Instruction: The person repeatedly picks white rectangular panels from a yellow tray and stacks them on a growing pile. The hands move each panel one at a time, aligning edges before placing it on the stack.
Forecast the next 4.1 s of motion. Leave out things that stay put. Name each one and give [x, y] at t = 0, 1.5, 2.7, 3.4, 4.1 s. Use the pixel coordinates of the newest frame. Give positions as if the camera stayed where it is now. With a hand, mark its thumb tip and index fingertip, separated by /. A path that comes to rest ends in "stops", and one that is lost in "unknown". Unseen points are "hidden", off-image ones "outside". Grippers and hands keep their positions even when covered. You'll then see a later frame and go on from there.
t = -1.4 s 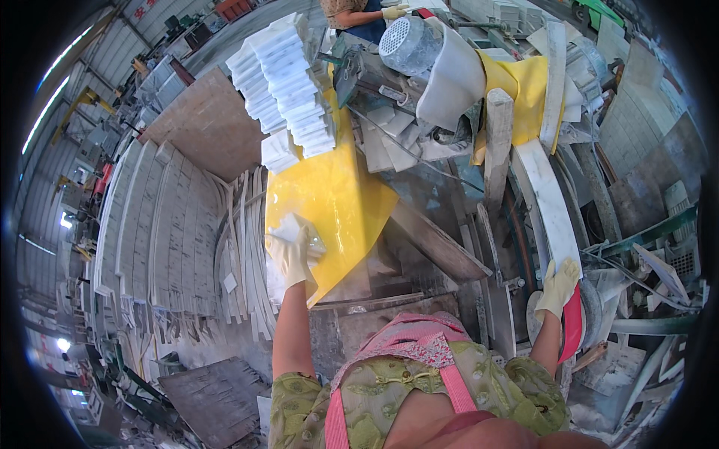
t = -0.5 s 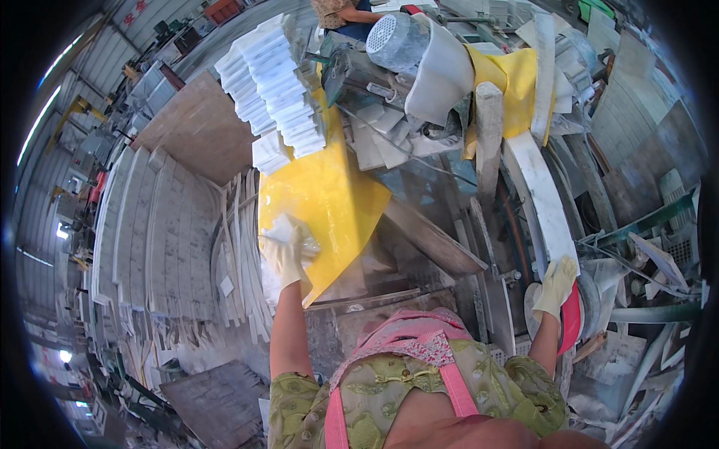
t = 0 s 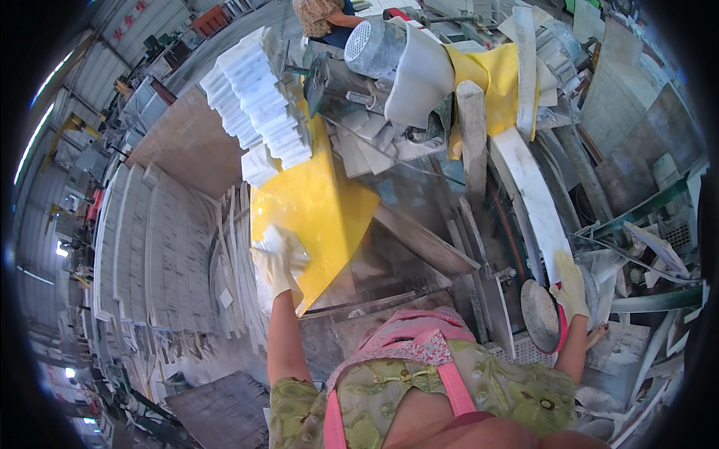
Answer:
small stack of white marble tiles: [282, 248] [277, 242] [288, 238] [294, 236] [294, 236]
white square marble tile: [561, 269] [543, 243] [288, 240] hidden hidden
left hand: [287, 239]/[251, 249] [289, 234]/[270, 242] stops
right hand: [555, 285]/[558, 254] [552, 243]/[554, 216] [295, 251]/[293, 238] [315, 249]/[308, 221] [319, 257]/[313, 232]

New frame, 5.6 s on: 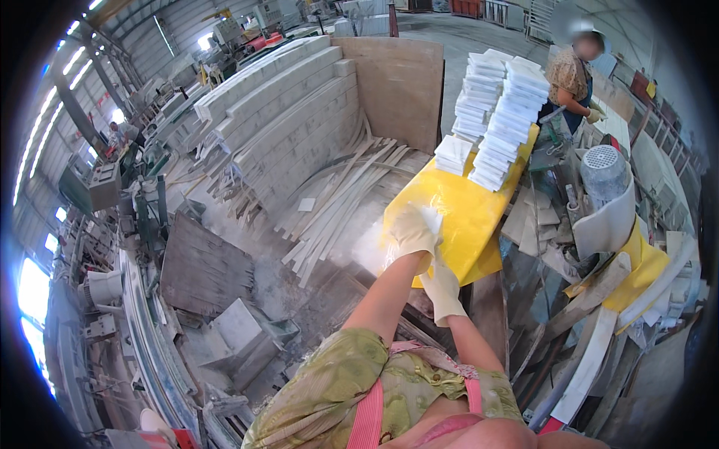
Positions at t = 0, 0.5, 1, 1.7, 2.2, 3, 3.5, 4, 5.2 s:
small stack of white marble tiles: [426, 223] [405, 227] [400, 202] [465, 133] [463, 132] stops
left hand: [436, 238]/[408, 208] [402, 223]/[397, 219] [391, 191]/[399, 198] [460, 125]/[463, 133] [457, 126]/[452, 138] [437, 262]/[439, 249] [450, 274]/[449, 252] [447, 263]/[446, 249] [465, 270]/[455, 262]
right hand: [420, 268]/[435, 242] [444, 258]/[454, 242] [440, 260]/[452, 241] [437, 263]/[450, 244] [438, 262]/[451, 244] [446, 258]/[450, 249] [548, 409]/[557, 402] [542, 426]/[554, 423] [542, 427]/[552, 424]

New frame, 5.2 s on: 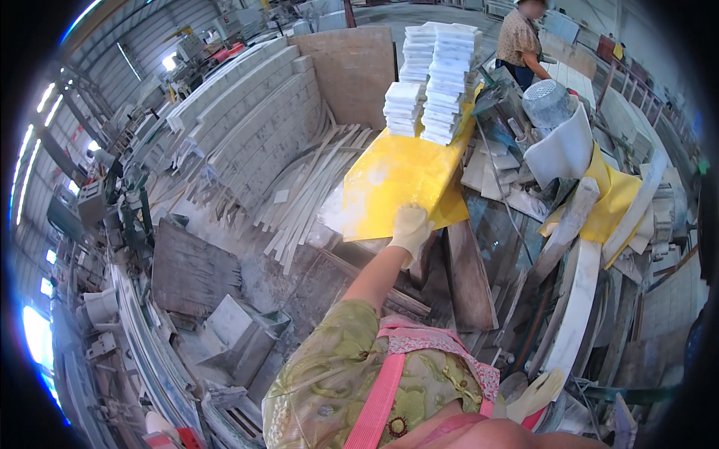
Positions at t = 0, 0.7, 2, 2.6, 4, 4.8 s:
white square marble tile: hidden hidden [543, 393] [552, 379] [486, 240] [386, 195]
left hand: [430, 222]/[420, 217] [432, 225]/[421, 216] [425, 224]/[414, 216] [422, 225]/[413, 215] [431, 216]/[421, 213] [394, 201]/[383, 195]
right hand: [546, 375]/[557, 371] [543, 381]/[554, 378] [521, 403]/[545, 388] [537, 394]/[557, 377] [495, 241]/[498, 236] [450, 242]/[458, 231]

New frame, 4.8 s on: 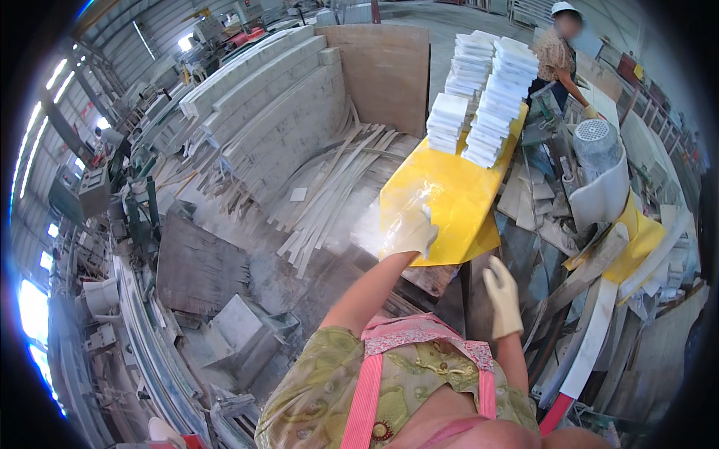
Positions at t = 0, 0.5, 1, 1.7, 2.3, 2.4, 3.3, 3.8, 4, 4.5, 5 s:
white square marble tile: [424, 216] [423, 207] [422, 206] [429, 202] [429, 201] [430, 201] [431, 204] [438, 208] [427, 205] [430, 227] [435, 221]
white square marble tile: hidden hidden hidden hidden hidden hidden [594, 383] [594, 383] [594, 377] [514, 270] [427, 210]
left hand: [432, 224]/[420, 215] [427, 217]/[420, 210] [430, 212]/[421, 198] [435, 210]/[435, 194] [428, 217]/[430, 207] [434, 208]/[436, 202] [436, 203]/[431, 197] [440, 218]/[435, 215] [434, 205]/[428, 204] [440, 211]/[431, 205] [439, 205]/[432, 214]
right hand: [485, 272]/[492, 260] [571, 374]/[584, 370] [557, 380]/[572, 375] [556, 381]/[571, 377] [555, 399]/[566, 390] [551, 411]/[563, 402] [564, 396]/[579, 384] [570, 374]/[583, 354] [575, 371]/[588, 355] [529, 257]/[529, 250] [443, 216]/[445, 210]

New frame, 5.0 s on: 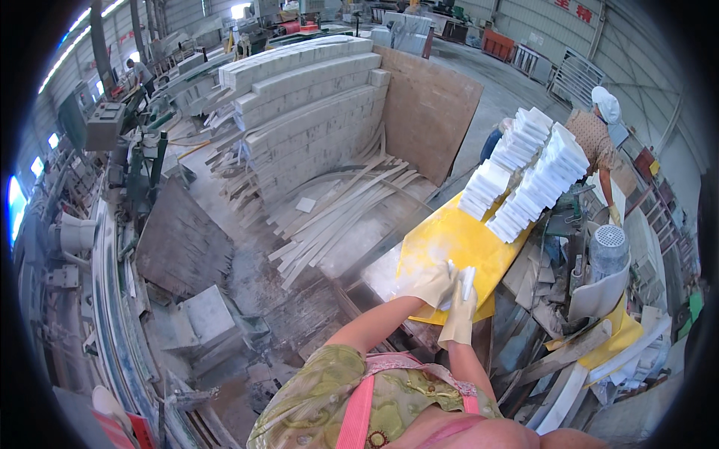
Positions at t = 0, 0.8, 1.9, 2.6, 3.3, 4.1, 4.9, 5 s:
white square marble tile: [448, 281] [453, 273] [444, 264] stops
white square marble tile: [467, 283] [458, 277] [459, 276] [457, 274] [456, 272] [458, 274] stops
left hand: [457, 268]/[445, 273] [462, 281]/[449, 258] [458, 265]/[439, 256] [455, 262]/[438, 249] [454, 264]/[440, 250] [453, 270]/[441, 257] stops
right hand: [457, 279]/[460, 273] [514, 339]/[515, 331] [519, 437]/[529, 435] [521, 431]/[531, 428] [520, 435]/[531, 431] [516, 438]/[527, 435] [512, 443]/[523, 439] [512, 444]/[523, 440]

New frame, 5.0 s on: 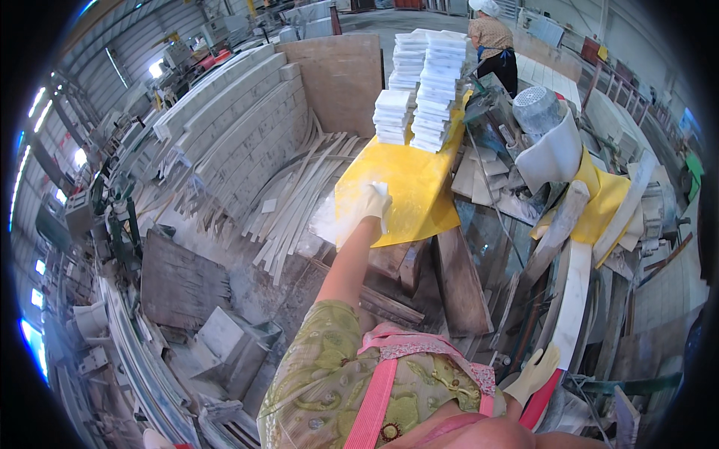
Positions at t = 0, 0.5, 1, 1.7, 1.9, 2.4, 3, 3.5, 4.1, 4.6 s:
white square marble tile: hidden hidden hidden hidden hidden [574, 333] [574, 333] [565, 290] [385, 195] [390, 194]
right hand: [541, 351]/[552, 344] [543, 354]/[552, 347] [543, 357]/[550, 352] [545, 368]/[550, 362] [538, 389]/[557, 371] [545, 370]/[562, 353] [555, 348]/[568, 325] [572, 308]/[584, 302] [397, 200]/[406, 200] [418, 220]/[415, 209]

